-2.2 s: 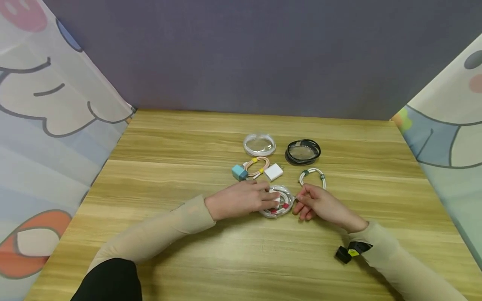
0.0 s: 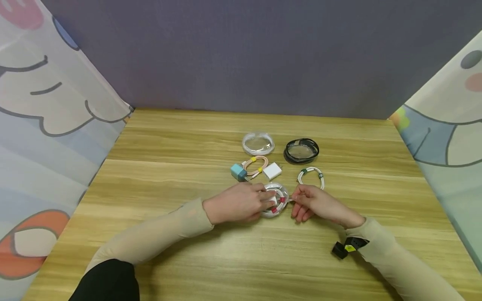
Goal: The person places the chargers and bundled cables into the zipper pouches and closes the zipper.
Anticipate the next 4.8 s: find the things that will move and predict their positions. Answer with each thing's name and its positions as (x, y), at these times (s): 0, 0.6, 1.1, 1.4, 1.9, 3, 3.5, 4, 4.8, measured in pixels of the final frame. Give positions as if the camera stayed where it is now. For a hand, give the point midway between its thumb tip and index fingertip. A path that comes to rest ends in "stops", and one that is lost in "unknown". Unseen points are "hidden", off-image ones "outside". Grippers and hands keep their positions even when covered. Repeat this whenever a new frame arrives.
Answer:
clear white-rimmed zipper pouch: (273, 200) (256, 202) (235, 200) (218, 191) (198, 169) (197, 166) (193, 168) stops
left hand: (268, 211) (247, 212) (226, 207) (209, 196) (185, 175) (193, 168) (215, 165) (227, 166) (234, 161)
right hand: (294, 203) (294, 199) (295, 193) (296, 189) (299, 180) (289, 163) (278, 151) (264, 146) (261, 146)

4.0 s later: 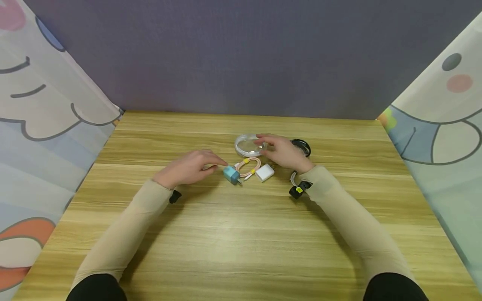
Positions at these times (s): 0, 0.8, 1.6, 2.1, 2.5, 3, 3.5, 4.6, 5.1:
coiled pink cable with yellow ties: (249, 167) (249, 167) (249, 167) (249, 168) (247, 168) (245, 163) (244, 159) (248, 153) (252, 153)
left hand: (220, 168) (227, 163) (235, 163) (239, 167) (238, 167) (238, 161) (236, 156) (237, 160) (239, 151)

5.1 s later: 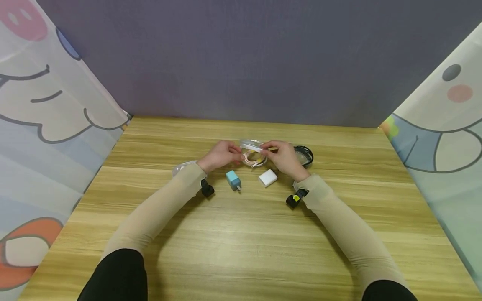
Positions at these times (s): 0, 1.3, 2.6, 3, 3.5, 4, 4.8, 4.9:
blue charger: (233, 180) (233, 180) (233, 180) (233, 180) (233, 180) (233, 179) (243, 159) (245, 158)
left hand: (242, 155) (239, 149) (241, 154) (236, 156) (233, 168) (231, 178) (239, 157) (240, 156)

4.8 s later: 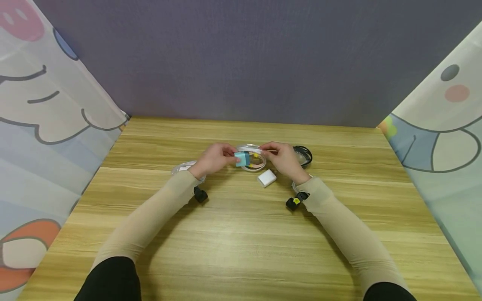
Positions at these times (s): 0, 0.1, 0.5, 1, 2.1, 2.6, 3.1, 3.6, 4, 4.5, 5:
clear white-rimmed zipper pouch: (252, 158) (252, 158) (251, 158) (251, 158) (247, 162) (247, 162) (248, 163) (245, 166) (241, 173) (243, 186) (247, 192)
coiled pink cable with yellow ties: (255, 161) (255, 161) (255, 161) (255, 161) (255, 161) (255, 161) (255, 161) (248, 168) (245, 175) (246, 188) (251, 193)
blue charger: (242, 159) (244, 158) (249, 157) (249, 156) (244, 160) (244, 162) (244, 160) (242, 164) (237, 172) (238, 184) (242, 191)
left hand: (238, 158) (239, 156) (238, 154) (236, 151) (232, 168) (243, 162) (243, 165) (240, 170) (234, 178) (236, 191) (242, 199)
right hand: (260, 151) (260, 151) (259, 151) (257, 154) (256, 166) (255, 166) (264, 158) (271, 162) (272, 171) (270, 183) (265, 186)

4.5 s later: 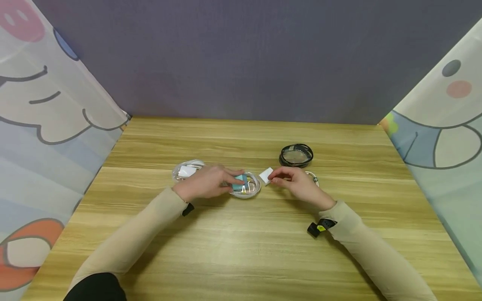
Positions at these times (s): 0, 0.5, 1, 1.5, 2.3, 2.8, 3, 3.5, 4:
clear white-rimmed zipper pouch: (245, 185) (249, 191) (254, 194) stops
coiled pink cable with yellow ties: (248, 186) (252, 192) (257, 196) stops
blue charger: (240, 182) (243, 189) (248, 192) (247, 193) (250, 191) stops
left hand: (238, 190) (243, 197) (248, 201) (247, 202) (251, 203) stops
right hand: (271, 181) (266, 184) (262, 185) (265, 188) (266, 183) (271, 186) (273, 189) (276, 198) (274, 206)

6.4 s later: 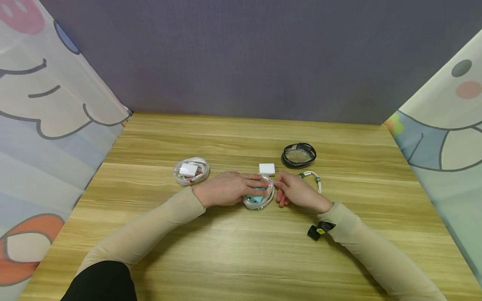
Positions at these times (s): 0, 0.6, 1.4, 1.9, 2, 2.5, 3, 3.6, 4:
right hand: (276, 188) (278, 190) (278, 198) (276, 203) (276, 203) (274, 206) (276, 194) stops

